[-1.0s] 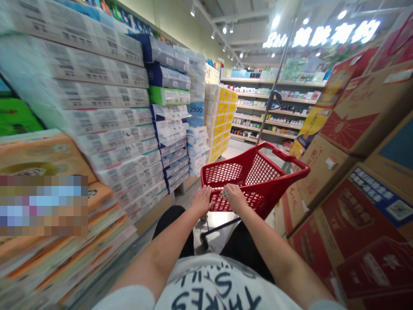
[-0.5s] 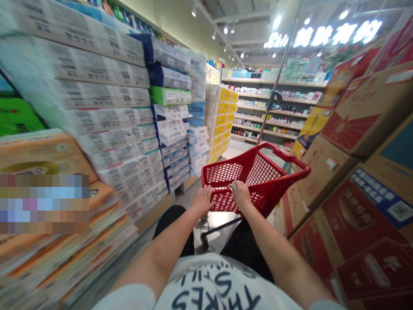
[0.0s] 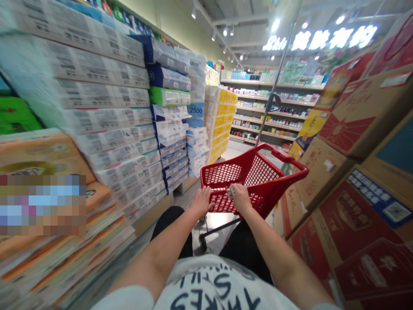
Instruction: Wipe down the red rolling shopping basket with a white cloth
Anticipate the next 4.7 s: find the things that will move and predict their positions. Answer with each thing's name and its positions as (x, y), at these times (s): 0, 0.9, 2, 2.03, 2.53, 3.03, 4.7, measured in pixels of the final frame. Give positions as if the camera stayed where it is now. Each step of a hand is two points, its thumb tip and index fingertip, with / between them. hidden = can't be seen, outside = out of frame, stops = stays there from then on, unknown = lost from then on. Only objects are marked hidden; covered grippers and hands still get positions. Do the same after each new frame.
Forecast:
white cloth: (230, 192) (230, 193) (234, 187) (234, 187) (233, 188) (234, 193) (225, 202)
right hand: (235, 191)/(231, 185) (236, 195)/(231, 185) (241, 194)/(233, 184) (241, 194)/(233, 184) (240, 191)/(232, 183) (240, 195)/(234, 187) (226, 201)/(220, 199)

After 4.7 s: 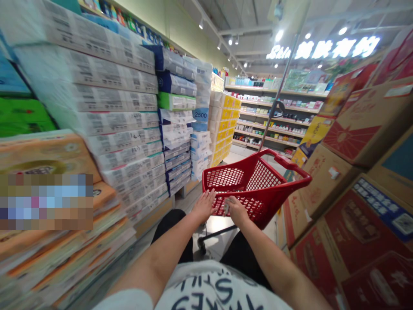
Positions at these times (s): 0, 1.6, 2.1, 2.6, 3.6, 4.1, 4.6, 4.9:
left hand: (216, 208)/(216, 192) (211, 211)/(216, 193) (210, 211)/(215, 193) stops
right hand: (228, 205)/(222, 203) (219, 208)/(215, 206) unknown

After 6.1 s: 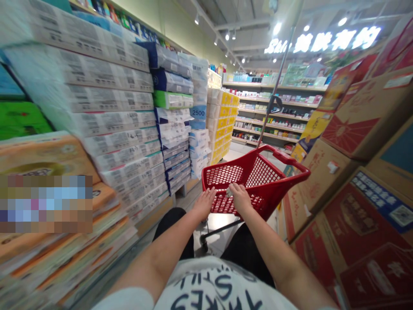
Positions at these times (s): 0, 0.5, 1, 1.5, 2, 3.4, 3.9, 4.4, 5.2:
white cloth: (229, 191) (229, 193) (226, 198) (220, 202) (217, 204) (227, 200) (232, 200) (238, 200) (236, 199)
right hand: (236, 196)/(228, 186) (232, 197)/(226, 193) (228, 203)/(222, 199) (226, 205)/(219, 202) (220, 207)/(213, 205) (231, 203)/(225, 199) (236, 203)/(230, 199) (241, 202)/(236, 198) (241, 202)/(234, 197)

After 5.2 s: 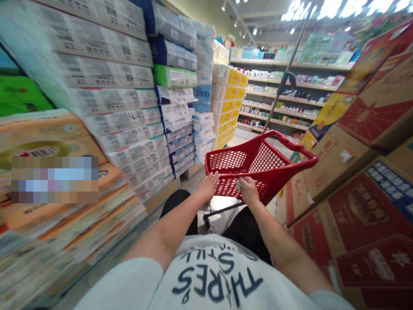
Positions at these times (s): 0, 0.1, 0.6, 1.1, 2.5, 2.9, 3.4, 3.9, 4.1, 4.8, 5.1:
red rolling shopping basket: (255, 171) (255, 171) (255, 171) (254, 171) (248, 169) stops
white cloth: (239, 184) (235, 185) (225, 184) (221, 184) (225, 181) (230, 182) (237, 182) (238, 181) (233, 181) (222, 183) (221, 183)
right hand: (243, 187)/(237, 182) (240, 187)/(234, 183) (230, 188)/(224, 184) (223, 187)/(218, 184) (228, 185)/(223, 181) (232, 185)/(228, 181) (241, 182)/(237, 178) (241, 181)/(236, 178) (237, 182)/(232, 178) (223, 185)/(219, 181) (221, 184)/(217, 182)

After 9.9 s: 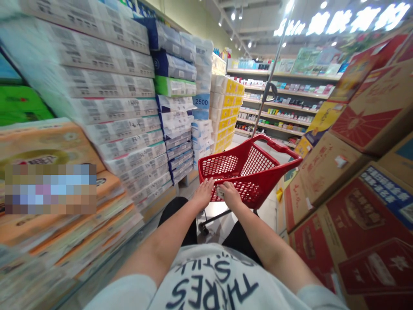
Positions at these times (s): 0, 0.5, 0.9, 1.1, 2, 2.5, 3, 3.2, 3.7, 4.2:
red rolling shopping basket: (245, 174) (246, 173) (245, 172) (245, 172) (248, 173) (246, 176) (235, 176) (234, 175) (231, 176) (231, 174)
white cloth: (219, 191) (224, 191) (228, 189) (230, 189) (245, 184) (237, 186) (226, 186) (221, 186) (224, 190) (224, 182)
left hand: (206, 194)/(213, 180) (206, 194)/(214, 180) (206, 194)/(213, 180) (206, 193)/(213, 180) (208, 193)/(214, 181) (201, 191)/(204, 179) (206, 188)/(212, 175) stops
right hand: (222, 192)/(217, 187) (228, 191)/(223, 188) (232, 191)/(228, 186) (234, 191)/(229, 185) (248, 183)/(244, 180) (241, 185)/(238, 184) unknown

